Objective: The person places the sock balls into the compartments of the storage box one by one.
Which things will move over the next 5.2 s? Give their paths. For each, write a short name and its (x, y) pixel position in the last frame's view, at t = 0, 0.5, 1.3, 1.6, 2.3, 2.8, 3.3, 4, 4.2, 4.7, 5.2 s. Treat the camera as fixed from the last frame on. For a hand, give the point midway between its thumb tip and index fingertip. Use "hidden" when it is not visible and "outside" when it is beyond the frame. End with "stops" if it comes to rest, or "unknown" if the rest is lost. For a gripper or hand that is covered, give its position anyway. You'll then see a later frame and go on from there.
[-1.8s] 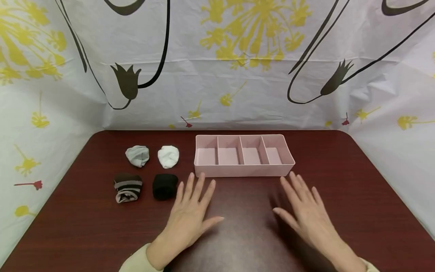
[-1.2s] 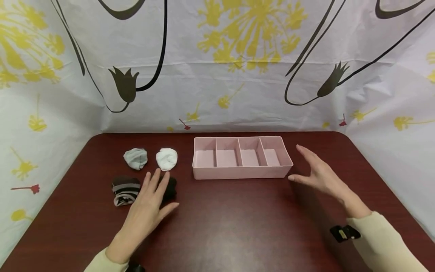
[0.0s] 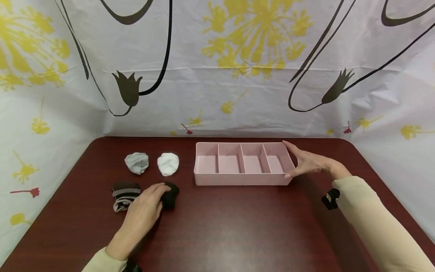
black sock ball: (169, 195) (176, 185) (208, 154) (211, 158) (212, 164) (211, 165) (207, 162) stops
left hand: (169, 196) (174, 180) (208, 151) (212, 155) (215, 159) (211, 163) (167, 177) (134, 191) stops

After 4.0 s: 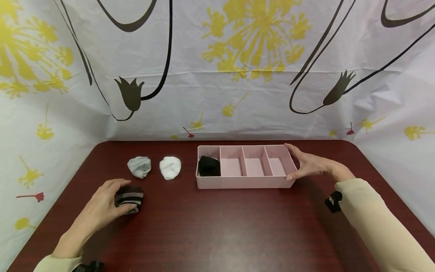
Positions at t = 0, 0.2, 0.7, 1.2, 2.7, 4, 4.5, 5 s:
striped sock ball: (129, 199) (130, 199) (131, 199) (131, 200) (209, 161) (237, 165) stops
left hand: (136, 195) (137, 196) (137, 197) (136, 198) (215, 159) (241, 162) (240, 165) (241, 166)

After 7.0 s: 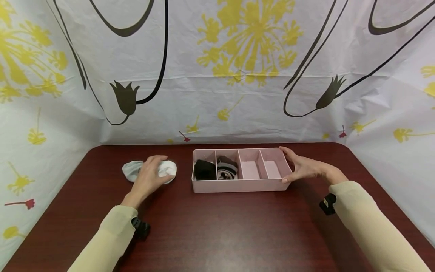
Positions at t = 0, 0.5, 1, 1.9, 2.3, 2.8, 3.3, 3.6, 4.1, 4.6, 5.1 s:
white sock ball: (167, 171) (168, 171) (168, 172) (193, 155) (227, 156) (251, 160) (256, 165) (257, 166) (258, 169) stops
left hand: (174, 167) (173, 169) (172, 170) (197, 153) (230, 154) (255, 158) (260, 162) (260, 163) (258, 165) (259, 168) (260, 168)

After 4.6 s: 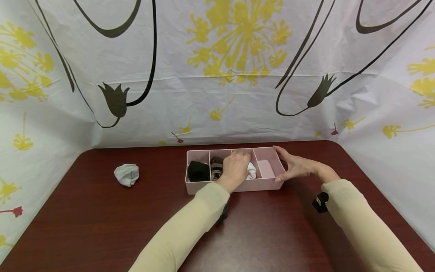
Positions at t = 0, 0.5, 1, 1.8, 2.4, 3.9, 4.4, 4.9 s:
light gray sock ball: (126, 175) (126, 175) (126, 175) (126, 175) (126, 175) (138, 167) (170, 159) (214, 158)
left hand: (252, 168) (254, 167) (244, 161) (156, 163) (134, 168) (143, 164) (175, 155) (220, 154)

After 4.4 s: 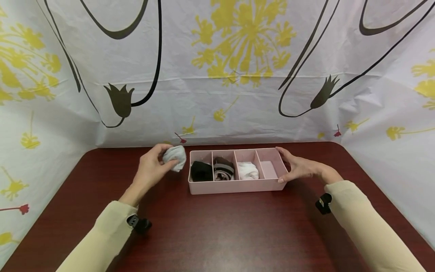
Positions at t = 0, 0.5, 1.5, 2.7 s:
light gray sock ball: (175, 158) (218, 157) (269, 158) (275, 169)
left hand: (178, 155) (223, 154) (274, 155) (276, 167)

